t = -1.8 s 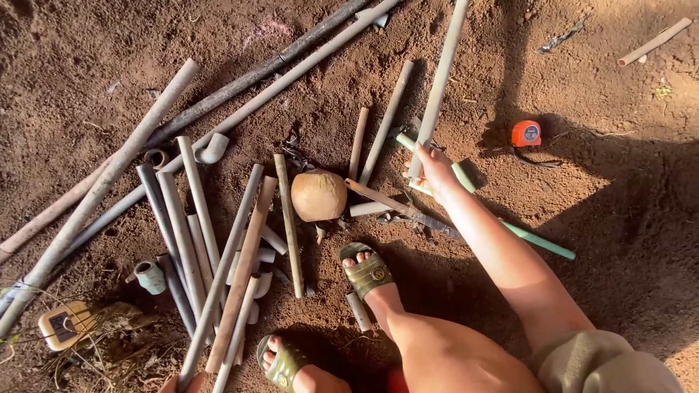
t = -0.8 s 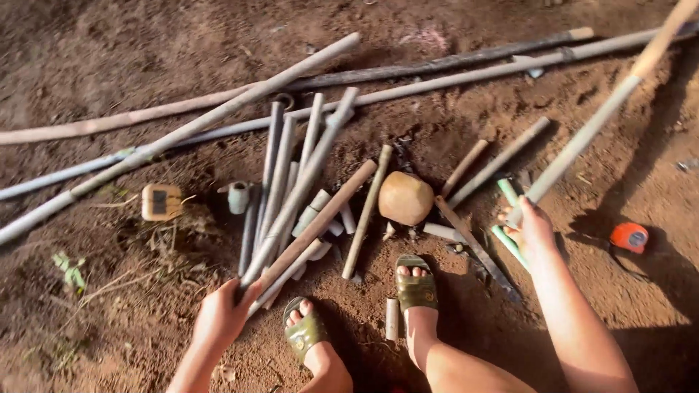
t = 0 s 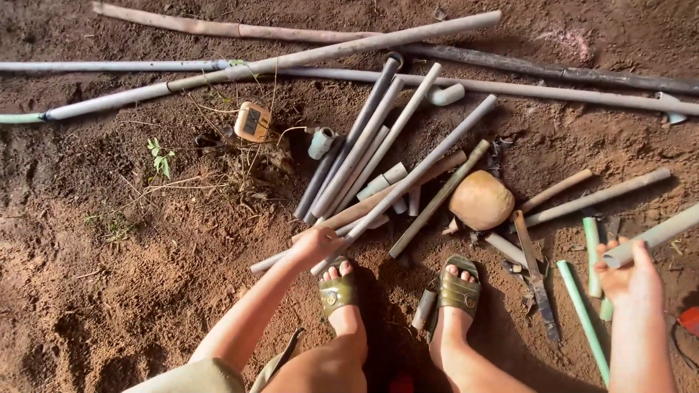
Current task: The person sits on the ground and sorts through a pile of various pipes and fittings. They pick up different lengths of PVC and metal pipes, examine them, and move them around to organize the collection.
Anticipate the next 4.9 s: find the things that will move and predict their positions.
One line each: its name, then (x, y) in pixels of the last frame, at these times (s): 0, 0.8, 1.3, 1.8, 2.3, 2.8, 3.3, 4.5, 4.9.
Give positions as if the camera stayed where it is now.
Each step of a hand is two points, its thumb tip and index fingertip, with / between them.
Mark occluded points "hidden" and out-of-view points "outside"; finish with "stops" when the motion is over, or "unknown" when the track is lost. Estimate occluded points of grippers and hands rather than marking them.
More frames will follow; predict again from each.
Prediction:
long grey pipe with tan end: (661, 234) outside (696, 243) (683, 253) (673, 255) (682, 243) (697, 207) (605, 198) (597, 192)
brown pipe: (377, 200) (388, 195) (384, 198) (378, 195) (365, 183) (368, 196) (381, 198) stops
thin off-white pipe: (306, 249) (306, 249) (306, 249) (313, 239) (277, 201) (295, 215) stops
small grey elbow fitting: hidden hidden hidden hidden hidden hidden (384, 216) (572, 250) (538, 245)
left hand: (344, 241)/(339, 246) (379, 186)/(373, 187) (380, 201)/(373, 196) (348, 230)/(343, 235) (337, 214)/(333, 212) (360, 228)/(346, 230) (365, 233)/(353, 232) (475, 268)/(462, 265) (469, 262)/(459, 260)
right hand: (641, 239)/(625, 239) (678, 259)/(653, 254) (666, 261)/(647, 261) (654, 265)/(638, 264) (651, 265)/(636, 265) (661, 259)/(633, 254) (612, 253)/(591, 246) (492, 232)/(475, 234) (480, 228)/(469, 235)

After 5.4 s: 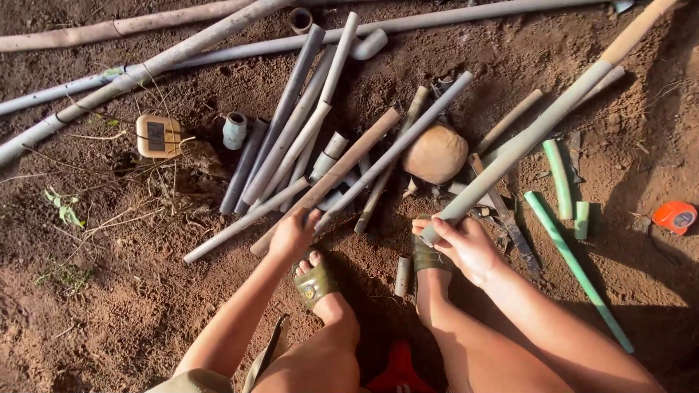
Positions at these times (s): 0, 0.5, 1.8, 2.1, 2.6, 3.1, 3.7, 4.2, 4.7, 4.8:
long grey pipe with tan end: (555, 112) (552, 116) (548, 125) (550, 125) (550, 123) (553, 122) (553, 127) (550, 129) (536, 129) (530, 126)
brown pipe: (325, 181) (325, 181) (325, 181) (325, 181) (325, 181) (308, 149) stops
large grey elbow fitting: hidden hidden hidden hidden hidden hidden hidden (329, 174) (389, 228) (393, 238)
small grey elbow fitting: (307, 218) (311, 214) (326, 198) (344, 189) stops
left hand: (321, 212)/(316, 217) (303, 205)/(309, 206) (326, 203)/(330, 208) (317, 205)/(315, 203) (329, 210)/(319, 211) (334, 182)/(336, 179) (341, 173)/(342, 174) (338, 180)/(338, 175) (399, 234)/(393, 216) (402, 242)/(394, 232)
right hand: (429, 216)/(428, 217) (430, 218)/(430, 220) (436, 222)/(435, 223) (436, 225)/(436, 225) (436, 226)/(436, 224) (436, 227)/(436, 227) (441, 228)/(439, 225) (439, 223)/(437, 224) (451, 220)/(438, 211) (438, 214)/(431, 205)

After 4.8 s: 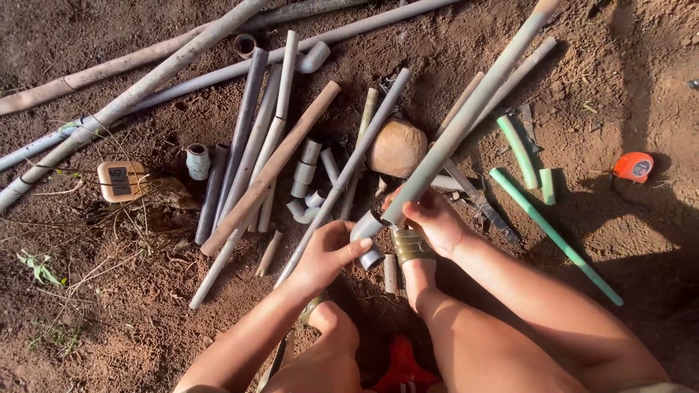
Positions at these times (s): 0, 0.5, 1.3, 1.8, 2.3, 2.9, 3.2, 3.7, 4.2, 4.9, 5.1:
long grey pipe with tan end: (472, 107) (460, 108) (464, 111) (466, 102) (492, 83) (477, 82) (454, 77) (433, 63) stops
large grey elbow fitting: (365, 237) (365, 237) (372, 233) (372, 244) (389, 268) (373, 248) (346, 213) (320, 194) stops
left hand: (370, 238)/(364, 231) (370, 234)/(356, 235) (375, 218)/(372, 234) (388, 226)/(381, 240) (399, 250)/(391, 266) (388, 223)/(383, 233) (333, 206)/(363, 227) (293, 217)/(301, 221) (256, 216)/(261, 236) (228, 225)/(217, 230) (242, 222)/(218, 227)
right hand: (398, 205)/(393, 198) (384, 201)/(385, 201) (375, 204)/(381, 203) (418, 132)/(416, 150) (428, 150)/(443, 170) (423, 129)/(423, 145) (408, 136)/(397, 150) (411, 186)/(403, 189) (434, 197)/(423, 201) (444, 210)/(432, 214) (445, 211)/(434, 216)

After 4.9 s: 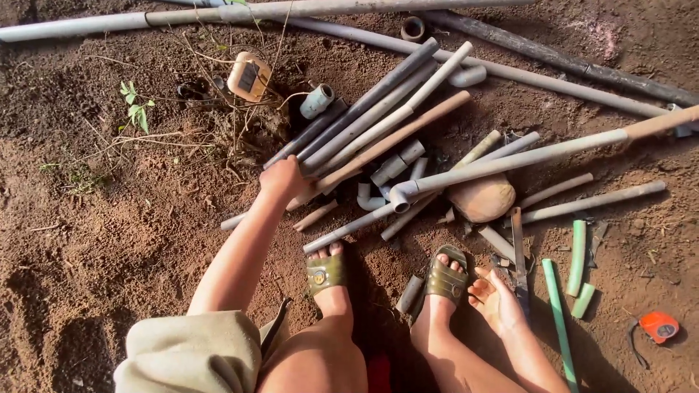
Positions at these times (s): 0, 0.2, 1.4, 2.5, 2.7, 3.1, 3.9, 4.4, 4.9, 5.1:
long grey pipe with tan end: (568, 146) (568, 146) (568, 146) (563, 191) (575, 200) (592, 191) (598, 192) (617, 193) (613, 190) (618, 185)
thick beige-grey pipe: (366, 118) (370, 120) (473, 275) (518, 363) (538, 377) (566, 374) (524, 349) (515, 350) (518, 330) (520, 339)
large grey elbow fitting: (401, 195) (401, 195) (401, 195) (449, 244) (465, 248) (487, 241) (488, 254) (512, 274) (511, 264) (504, 254)
left hand: (308, 175)/(294, 173) (319, 179)/(294, 170) (424, 258)/(414, 261) (457, 249)/(445, 249) (471, 256)/(459, 254) (497, 252)/(480, 246) (500, 269)/(479, 258) (534, 292)/(507, 284) (527, 279)/(503, 272) (528, 263)/(496, 253)
right hand: (493, 272)/(478, 269) (494, 274)/(479, 272) (450, 277)/(448, 258) (493, 330)/(502, 299) (511, 341)/(520, 308) (537, 327)/(542, 288) (503, 318)/(507, 296) (499, 323)/(509, 312) (509, 323)/(505, 316) (508, 312)/(511, 305)

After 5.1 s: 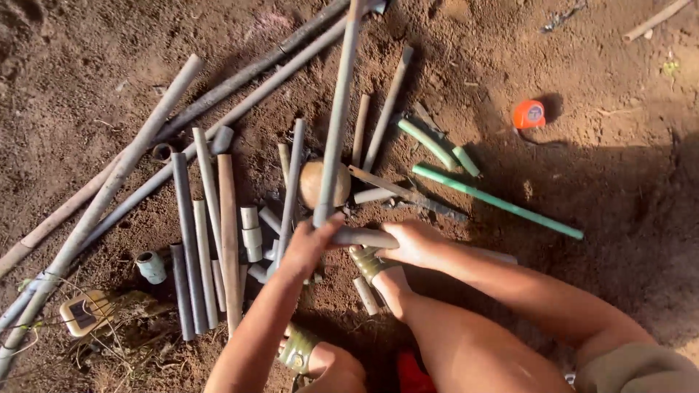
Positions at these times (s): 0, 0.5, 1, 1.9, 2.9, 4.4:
long grey pipe with tan end: (342, 98) (317, 80) (315, 88) (307, 105) (299, 102) (314, 7)
thick beige-grey pipe: (426, 247) (389, 233) (393, 239) (380, 240) (403, 252) (263, 164)
large grey elbow fitting: (324, 227) (292, 215) (296, 221) (299, 225) (296, 227) (280, 214)
left hand: (339, 216)/(332, 225) (299, 210)/(301, 217) (303, 210)/(305, 221) (295, 215)/(299, 220) (323, 255)/(298, 213) (277, 218)/(259, 227)
right hand: (384, 249)/(387, 239) (397, 247)/(389, 229) (390, 254)/(391, 242) (411, 259)/(414, 237) (409, 269)/(390, 236) (278, 160)/(286, 167)

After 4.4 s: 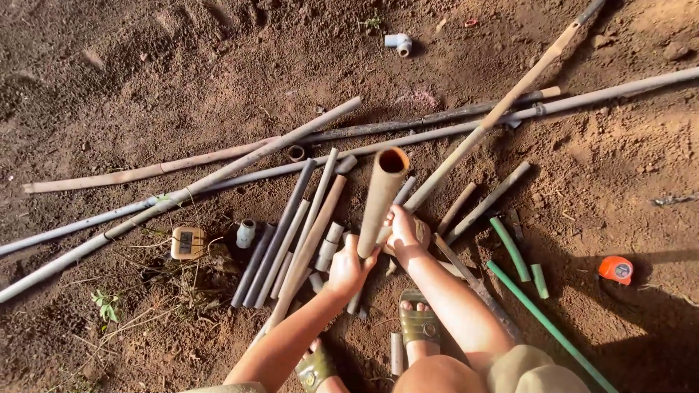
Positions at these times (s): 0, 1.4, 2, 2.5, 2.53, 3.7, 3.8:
long grey pipe with tan end: (491, 120) (487, 137) (495, 136) (469, 132) (464, 131) (405, 124) (405, 124)
thick beige-grey pipe: (379, 202) (300, 207) (315, 226) (307, 203) (304, 198) (251, 140) (251, 140)
large grey elbow fitting: (371, 247) (378, 271) (386, 279) (370, 246) (366, 241) (295, 188) (295, 188)
left hand: (378, 250)/(359, 249) (359, 241)/(356, 250) (359, 255)/(363, 263) (342, 276)/(345, 284) (341, 281)/(342, 291) (290, 312)/(283, 301) (291, 308)/(285, 304)
right hand: (389, 204)/(393, 213) (402, 217)/(407, 220) (413, 225)/(421, 232) (396, 196)/(405, 209) (391, 191)/(400, 205) (373, 215)/(388, 202) (392, 230)/(403, 219)

